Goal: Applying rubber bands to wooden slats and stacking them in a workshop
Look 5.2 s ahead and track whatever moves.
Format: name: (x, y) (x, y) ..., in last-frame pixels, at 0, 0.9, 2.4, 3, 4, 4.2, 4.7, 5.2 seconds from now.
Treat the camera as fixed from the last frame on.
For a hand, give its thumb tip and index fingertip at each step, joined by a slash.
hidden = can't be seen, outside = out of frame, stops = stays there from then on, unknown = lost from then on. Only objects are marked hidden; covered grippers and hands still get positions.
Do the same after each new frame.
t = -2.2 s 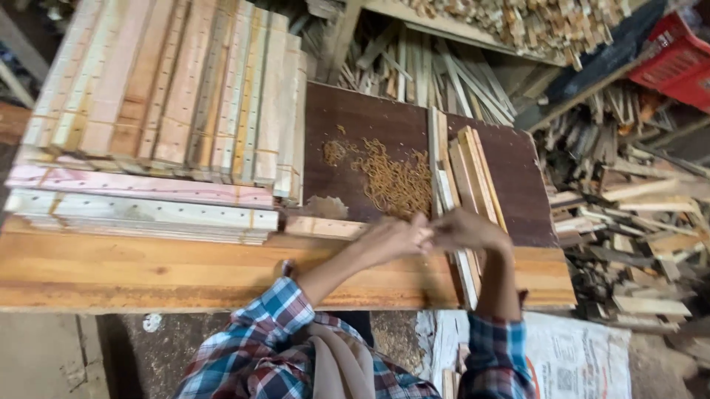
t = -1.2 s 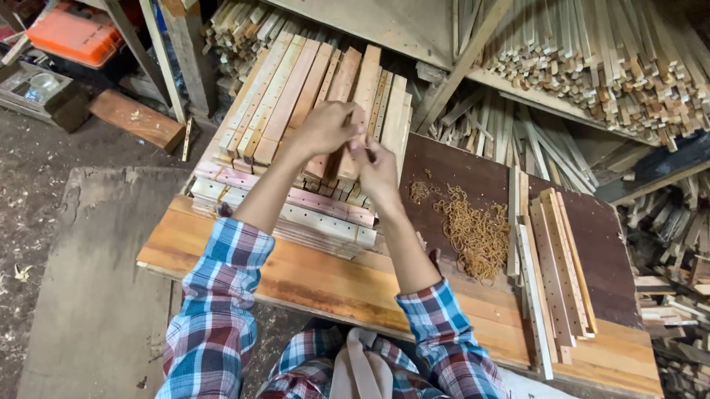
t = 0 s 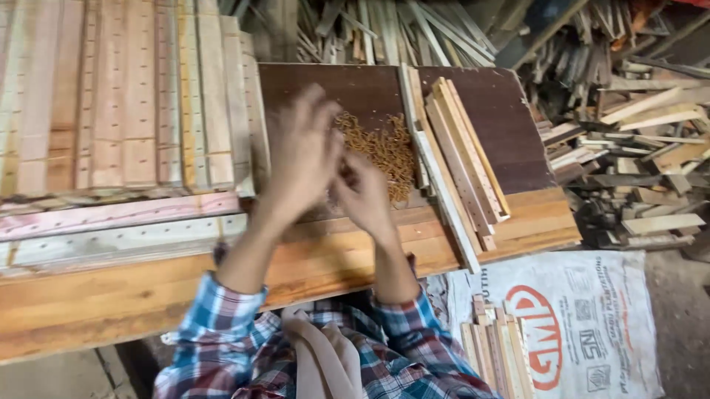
white and tan drilled slat bundle: (447, 202) (437, 196) (323, 186) (323, 191) (315, 190) (311, 185) (316, 186) (321, 188)
left hand: (331, 134)/(334, 107) (438, 219)/(434, 210) (345, 169)/(341, 158) (356, 180)/(353, 174) (352, 166)/(342, 154) (346, 161)/(332, 147) (350, 168)/(340, 150) (356, 173)/(346, 159)
right hand: (329, 172)/(327, 158) (435, 230)/(442, 209) (319, 213)/(320, 198) (383, 122)/(381, 117) (330, 134)/(329, 129) (343, 136)/(342, 134) (359, 164)/(358, 148) (359, 174)/(356, 168)

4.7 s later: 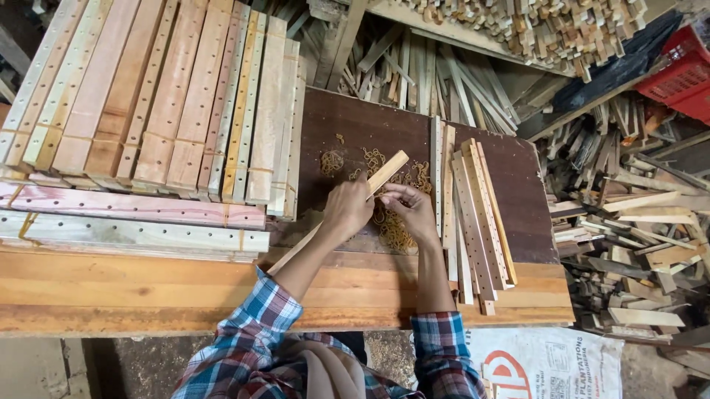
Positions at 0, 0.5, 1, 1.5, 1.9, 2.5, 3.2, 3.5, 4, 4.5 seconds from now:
white and tan drilled slat bundle: (338, 215) (341, 218) (340, 218) (344, 224) (352, 238) (415, 221) (380, 177) (368, 202) (361, 210) (348, 189)
left hand: (373, 203)/(367, 184) (378, 209)/(371, 193) (376, 206)/(369, 188) (395, 212)/(379, 203) (403, 231)/(390, 216) (453, 249)/(447, 224) (390, 192)/(380, 174) (370, 216)/(371, 198) (379, 211)/(372, 195) (368, 192)/(354, 175)
right hand: (382, 201)/(385, 186) (379, 211)/(378, 204) (417, 195)/(412, 197) (405, 206)/(399, 222) (439, 199)/(426, 194) (479, 256)/(479, 250) (358, 240)/(356, 234) (415, 176)/(407, 173) (383, 154)/(382, 152) (366, 179)/(365, 178)

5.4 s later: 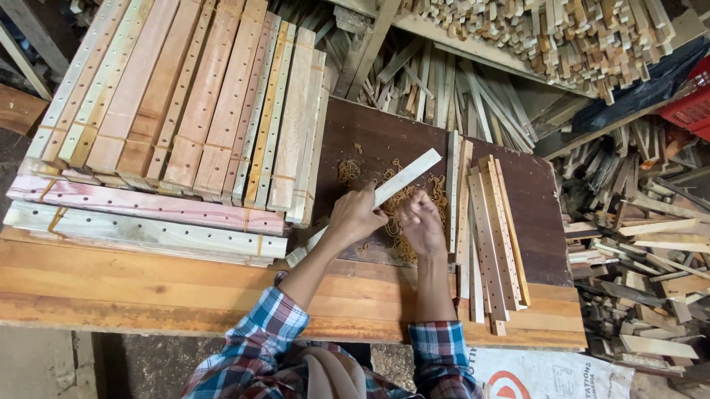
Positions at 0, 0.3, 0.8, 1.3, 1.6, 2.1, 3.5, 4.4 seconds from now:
white and tan drilled slat bundle: (364, 207) (364, 203) (363, 203) (379, 243) (359, 265) (219, 123) (194, 70) (186, 97)
left hand: (385, 218)/(376, 190) (392, 212)/(375, 192) (394, 201)/(378, 191) (414, 247)/(403, 230) (397, 284)/(387, 248) (251, 156)/(251, 135) (215, 85)/(214, 61) (179, 105)/(173, 81)
right hand: (413, 204)/(413, 197) (426, 194)/(429, 195) (447, 193)/(431, 219) (458, 188)/(453, 186) (465, 252)/(457, 240) (327, 176)/(337, 145) (149, 177)/(153, 143) (264, 188)/(269, 147)

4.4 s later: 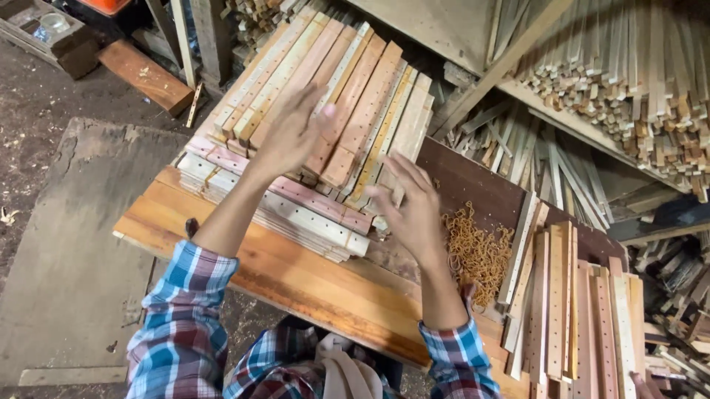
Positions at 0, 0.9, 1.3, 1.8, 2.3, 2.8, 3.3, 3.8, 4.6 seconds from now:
pink and tan drilled slat bundle: (537, 310) (537, 310) (528, 291) (500, 287) (497, 276) (451, 254) (423, 253) (405, 285) (388, 288)
left hand: (332, 109)/(326, 92) (477, 281)/(483, 255) (503, 323)/(505, 309) (500, 298)/(488, 290) (502, 294)/(486, 277) (457, 271)/(449, 257) (424, 274)/(418, 252) (388, 305)/(391, 296) (426, 298)/(416, 284)
right hand: (369, 189)/(381, 158) (463, 285)/(470, 265) (516, 332)/(524, 325) (520, 325)/(524, 321) (534, 321)/(546, 325) (499, 294)/(506, 291) (412, 291)/(422, 278) (499, 273)/(495, 260) (477, 272)/(474, 267)

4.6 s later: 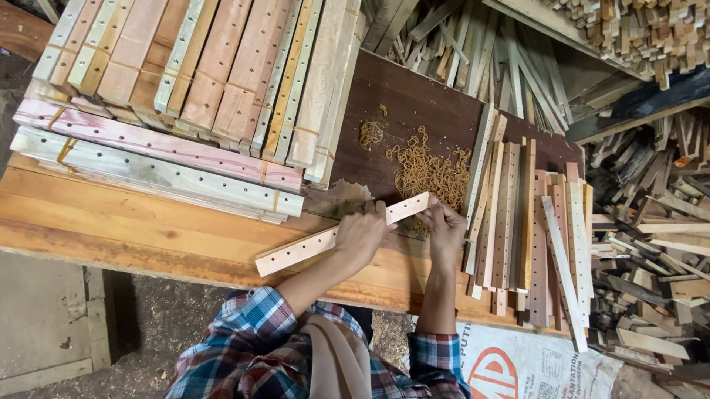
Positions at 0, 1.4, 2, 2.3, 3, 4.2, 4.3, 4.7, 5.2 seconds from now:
pink and tan drilled slat bundle: (344, 234) (365, 223) (367, 229) (364, 241) (367, 246) (455, 153) (451, 157) (446, 184) (432, 203)
left hand: (386, 235)/(376, 222) (396, 221)/(394, 199) (409, 232)/(398, 208) (417, 242)/(399, 226) (420, 253)/(406, 237) (444, 188)/(450, 169) (439, 188)/(441, 169) (432, 200)/(428, 182) (412, 226)/(416, 203)
right hand: (434, 202)/(431, 197) (407, 214)/(423, 215) (464, 225)/(440, 225) (440, 212)/(436, 207) (460, 225)/(455, 216) (421, 239)/(410, 221) (398, 252)/(403, 229) (387, 244)/(387, 246) (497, 188)/(502, 172)

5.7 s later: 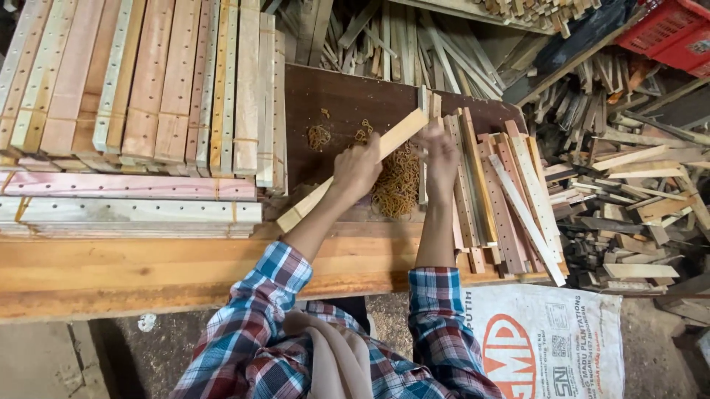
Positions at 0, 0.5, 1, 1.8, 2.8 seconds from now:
pink and tan drilled slat bundle: (353, 171) (339, 173) (341, 164) (343, 167) (354, 196)
left hand: (375, 165)/(376, 144) (364, 167)/(359, 144) (369, 161)/(361, 139) (370, 164)/(364, 143) (395, 192)/(391, 177)
right hand: (432, 133)/(431, 122) (389, 158)/(391, 153) (372, 162)/(372, 158) (417, 159)/(414, 165) (444, 160)/(432, 163)

